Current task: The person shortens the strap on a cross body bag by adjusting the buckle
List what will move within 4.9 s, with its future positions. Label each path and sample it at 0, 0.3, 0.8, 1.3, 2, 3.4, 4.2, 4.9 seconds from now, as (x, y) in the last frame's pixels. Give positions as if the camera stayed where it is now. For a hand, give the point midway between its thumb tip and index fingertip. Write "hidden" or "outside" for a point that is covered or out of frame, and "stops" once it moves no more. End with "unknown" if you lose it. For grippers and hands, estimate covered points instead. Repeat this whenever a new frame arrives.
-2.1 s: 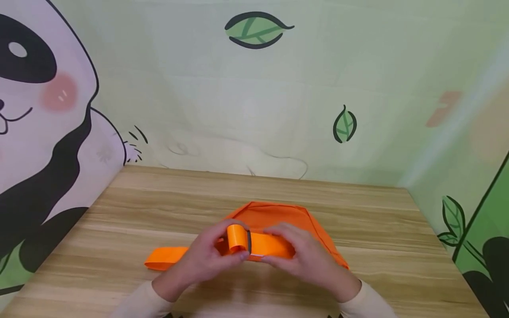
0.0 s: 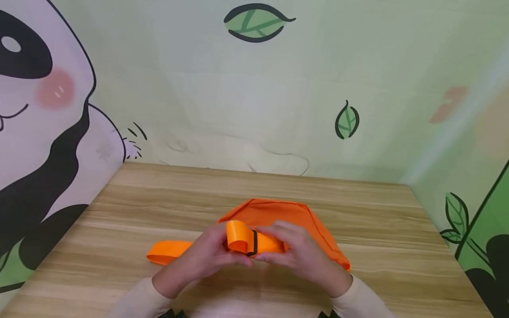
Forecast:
left hand: (251, 244) (251, 247) (247, 247) (240, 244) (199, 247) (243, 238) (246, 236) (245, 232)
right hand: (252, 239) (251, 239) (257, 238) (259, 238) (270, 234) (268, 238) (259, 239) (251, 239)

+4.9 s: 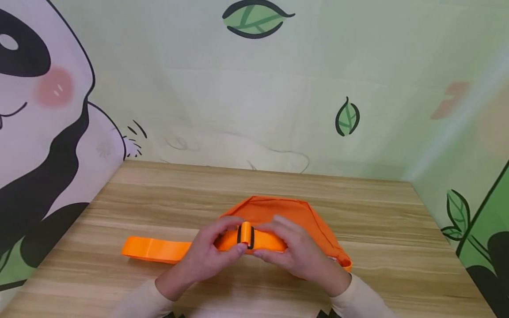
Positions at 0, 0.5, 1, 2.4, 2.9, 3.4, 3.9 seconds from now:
left hand: (245, 230) (238, 225) (239, 226) (254, 238) (244, 231) (244, 233) (246, 247)
right hand: (251, 237) (263, 233) (258, 234) (250, 234) (257, 237) (258, 238) (252, 242)

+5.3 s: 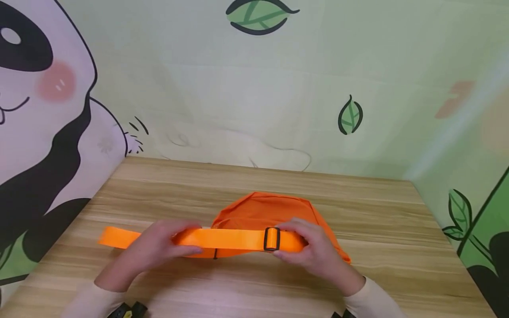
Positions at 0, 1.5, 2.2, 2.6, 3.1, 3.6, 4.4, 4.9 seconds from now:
left hand: (205, 236) (257, 237) (257, 234) (247, 225) (249, 227) (258, 233) (248, 227) (251, 230)
right hand: (270, 236) (271, 239) (260, 239) (271, 234) (268, 234) (258, 236) (274, 235) (272, 233)

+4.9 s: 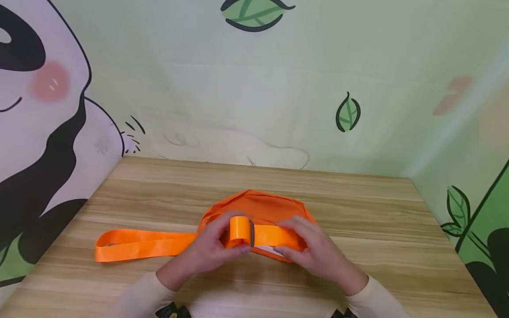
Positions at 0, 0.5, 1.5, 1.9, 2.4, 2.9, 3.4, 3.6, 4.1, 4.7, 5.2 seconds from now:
left hand: (248, 229) (255, 234) (261, 242) (252, 240) (213, 236) (212, 236) (273, 238) (272, 238) (269, 237) (270, 240) (267, 242)
right hand: (270, 232) (265, 235) (263, 236) (266, 238) (278, 234) (280, 234) (274, 237) (280, 236) (278, 238) (271, 237) (273, 238)

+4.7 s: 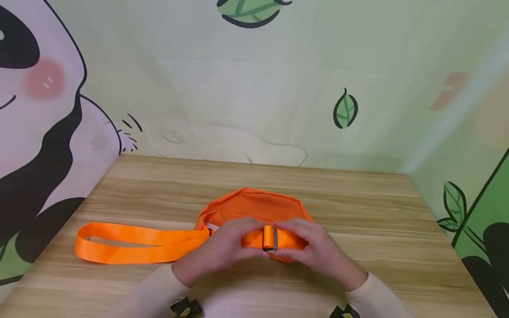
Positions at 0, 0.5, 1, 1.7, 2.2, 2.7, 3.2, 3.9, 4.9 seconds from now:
orange cross body bag: (254, 210) (255, 210) (254, 212) (260, 215) (264, 214) (265, 212) (267, 209) stops
left hand: (268, 237) (265, 239) (252, 237) (247, 236) (253, 233) (243, 233) (234, 234) (216, 230) (193, 227)
right hand: (269, 234) (271, 235) (270, 234) (284, 234) (280, 229) (300, 226) (315, 223) (336, 221) (359, 213)

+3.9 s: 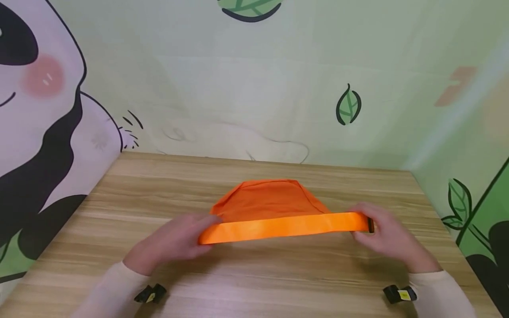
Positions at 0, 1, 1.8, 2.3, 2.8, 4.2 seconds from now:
left hand: (218, 228) (194, 225) (193, 223) (194, 213) (195, 212) (195, 216)
right hand: (339, 219) (361, 211) (358, 216) (354, 217) (349, 216) (344, 221)

